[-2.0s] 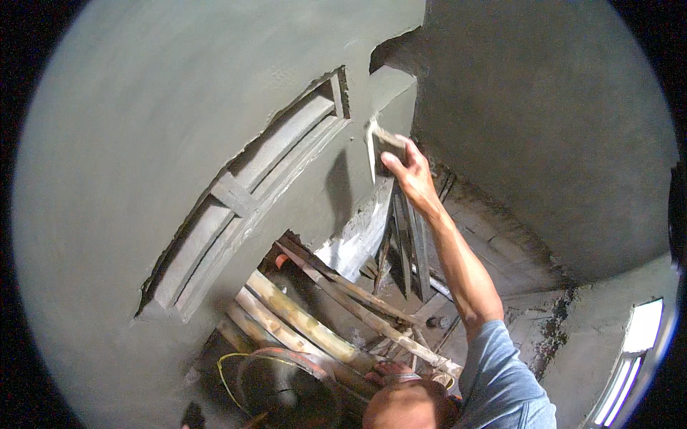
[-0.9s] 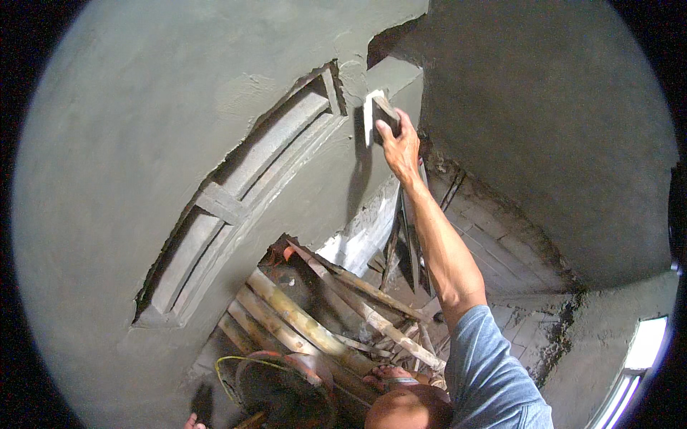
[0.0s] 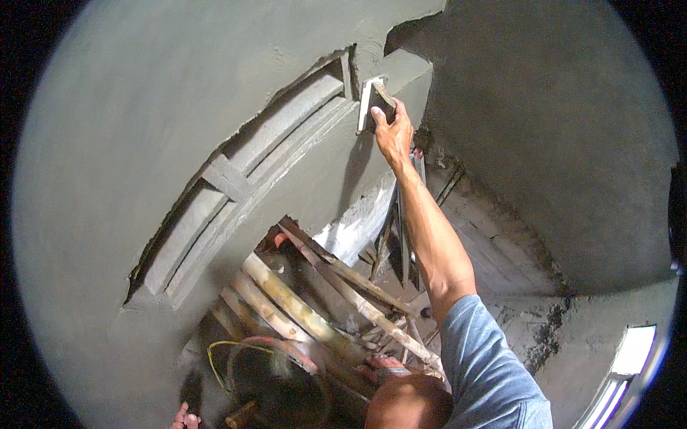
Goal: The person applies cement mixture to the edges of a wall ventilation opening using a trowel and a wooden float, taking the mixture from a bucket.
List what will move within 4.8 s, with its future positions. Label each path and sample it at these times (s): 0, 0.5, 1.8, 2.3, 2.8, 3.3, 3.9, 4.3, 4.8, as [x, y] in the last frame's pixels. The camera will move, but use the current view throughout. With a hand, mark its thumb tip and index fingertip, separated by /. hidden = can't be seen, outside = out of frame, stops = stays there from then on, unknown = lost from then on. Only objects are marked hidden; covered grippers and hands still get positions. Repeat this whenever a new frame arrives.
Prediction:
rectangular plastering float: [374, 103] [373, 77] [370, 66] [369, 82] [372, 87] [402, 103] [391, 122] [370, 93] [412, 130]
left hand: [193, 417]/[185, 405] [184, 424]/[176, 412] [226, 423]/[232, 418] [227, 421]/[233, 415] [227, 423]/[234, 417] [227, 421]/[234, 415] outside/[226, 425] [230, 427]/[232, 421] outside/[238, 426]
right hand: [376, 111]/[390, 101] [374, 86]/[391, 77] [390, 91]/[379, 74] [390, 99]/[378, 86] [391, 108]/[375, 92] [422, 115]/[415, 96] [400, 129]/[401, 113] [378, 104]/[387, 88] [436, 140]/[432, 121]

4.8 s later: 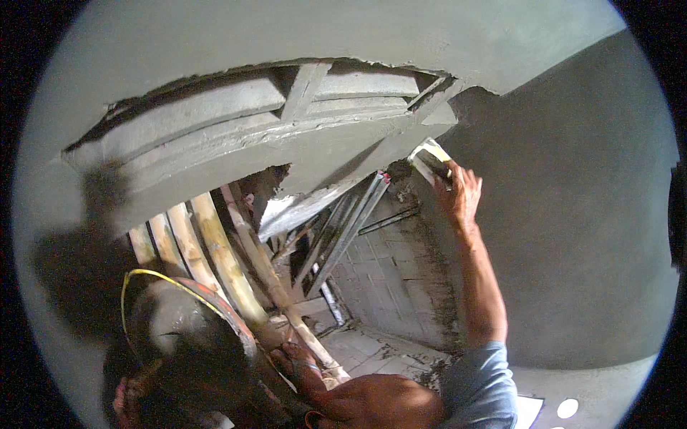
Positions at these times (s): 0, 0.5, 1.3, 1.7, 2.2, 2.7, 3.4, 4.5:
rectangular plastering float: [429, 160] [430, 121] [435, 120] [472, 104] [422, 148] [408, 113] [344, 241] [207, 342]
left hand: [119, 391]/[120, 380] [147, 389]/[146, 378] [166, 381]/[164, 368] [154, 369]/[151, 356] [87, 380]/[80, 361] [82, 396]/[73, 379] [96, 387]/[97, 382] [170, 383]/[175, 371]
right hand: [442, 178]/[450, 163] [441, 126]/[429, 117] [448, 132]/[435, 119] [473, 126]/[466, 105] [424, 150]/[429, 149] [414, 126]/[423, 117] [348, 241]/[343, 236] [213, 335]/[198, 319]

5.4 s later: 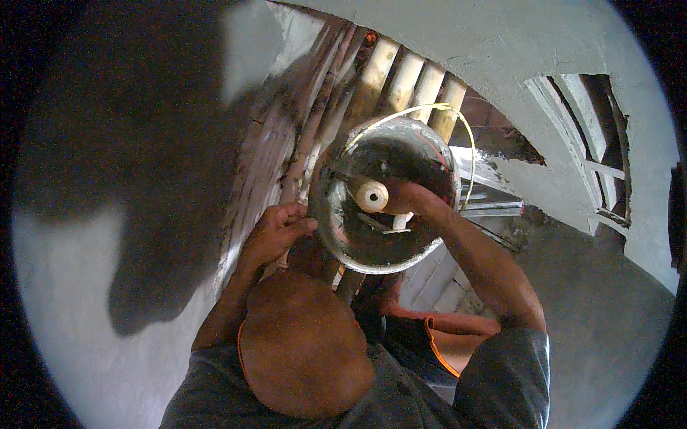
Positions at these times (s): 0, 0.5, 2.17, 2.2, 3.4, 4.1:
rectangular plastering float: [386, 221] [418, 244] [627, 207] [624, 211] [613, 195] [616, 210]
left hand: [315, 224]/[315, 221] [308, 219]/[308, 214] [416, 113]/[353, 53] [400, 112]/[337, 52] [193, 82]/[179, 78] [184, 86]/[176, 73]
right hand: [374, 208]/[369, 193] [431, 239]/[414, 218] [617, 214]/[619, 210] [618, 213]/[620, 211] [607, 203]/[613, 193] [609, 215]/[615, 208]

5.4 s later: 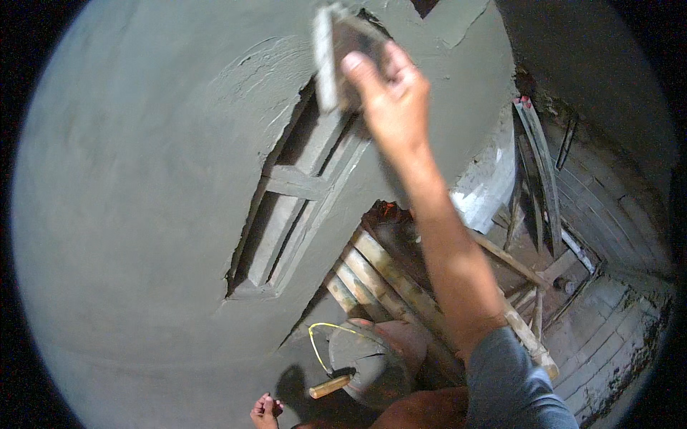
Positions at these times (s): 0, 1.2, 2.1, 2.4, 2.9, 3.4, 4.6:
rectangular plastering float: [343, 58] [371, 93] [350, 92] [297, 144] [355, 147] [285, 162] [398, 285]
left hand: [269, 398]/[271, 395] [267, 395]/[268, 392] [270, 400]/[272, 398] [269, 397]/[272, 399] [271, 395]/[274, 394] [271, 398]/[274, 397] [306, 397]/[315, 392]
right hand: [343, 64]/[349, 46] [376, 96]/[361, 84] [370, 99]/[355, 90] [314, 147]/[301, 136] [362, 152]/[350, 135] [299, 171]/[288, 153] [393, 290]/[392, 265]

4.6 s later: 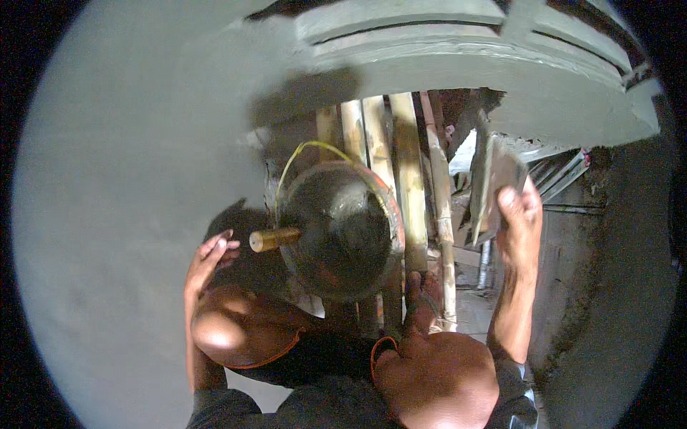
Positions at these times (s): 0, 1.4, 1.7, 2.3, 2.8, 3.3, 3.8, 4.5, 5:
rectangular plastering float: [496, 189] [363, 252] [434, 251] [446, 237] [438, 247] [361, 223] [384, 273] [454, 185] [470, 22]
cement bucket with yellow handle: [339, 230] [347, 225] [348, 226] [349, 225] [353, 224] [365, 221] [372, 219] [331, 222] [343, 233]
left hand: [218, 241]/[227, 234] [285, 231]/[287, 231] [287, 229]/[290, 230] [288, 225]/[290, 228] [291, 228]/[293, 226] [293, 230]/[295, 224] [297, 226]/[299, 220] [266, 230]/[269, 223] [175, 229]/[173, 198]
right hand: [499, 192]/[493, 162] [387, 275]/[379, 258] [455, 270]/[449, 242] [460, 236]/[457, 221] [445, 261]/[454, 238] [366, 208]/[360, 185] [377, 257]/[390, 246] [470, 198]/[448, 165] [497, 61]/[483, 21]

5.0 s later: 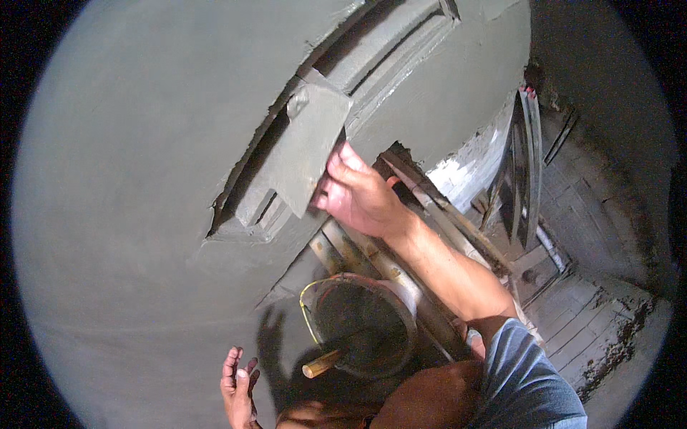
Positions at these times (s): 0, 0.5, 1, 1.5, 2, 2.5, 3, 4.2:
rectangular plastering float: [304, 148] [302, 105] [322, 88] [321, 122] [297, 80] [341, 86] [275, 178] [357, 290]
left hand: [241, 368]/[234, 350] [248, 358]/[244, 343] [253, 354]/[251, 341] [259, 350]/[256, 338] [258, 348]/[255, 336] [262, 344]/[261, 336] [262, 340]/[261, 333] [301, 357]/[306, 350]
right hand: [334, 158]/[317, 130] [320, 110]/[309, 89] [343, 99]/[323, 78] [322, 134]/[321, 112] [305, 118]/[319, 80] [361, 91]/[341, 72] [295, 174]/[277, 154] [353, 280]/[345, 247]

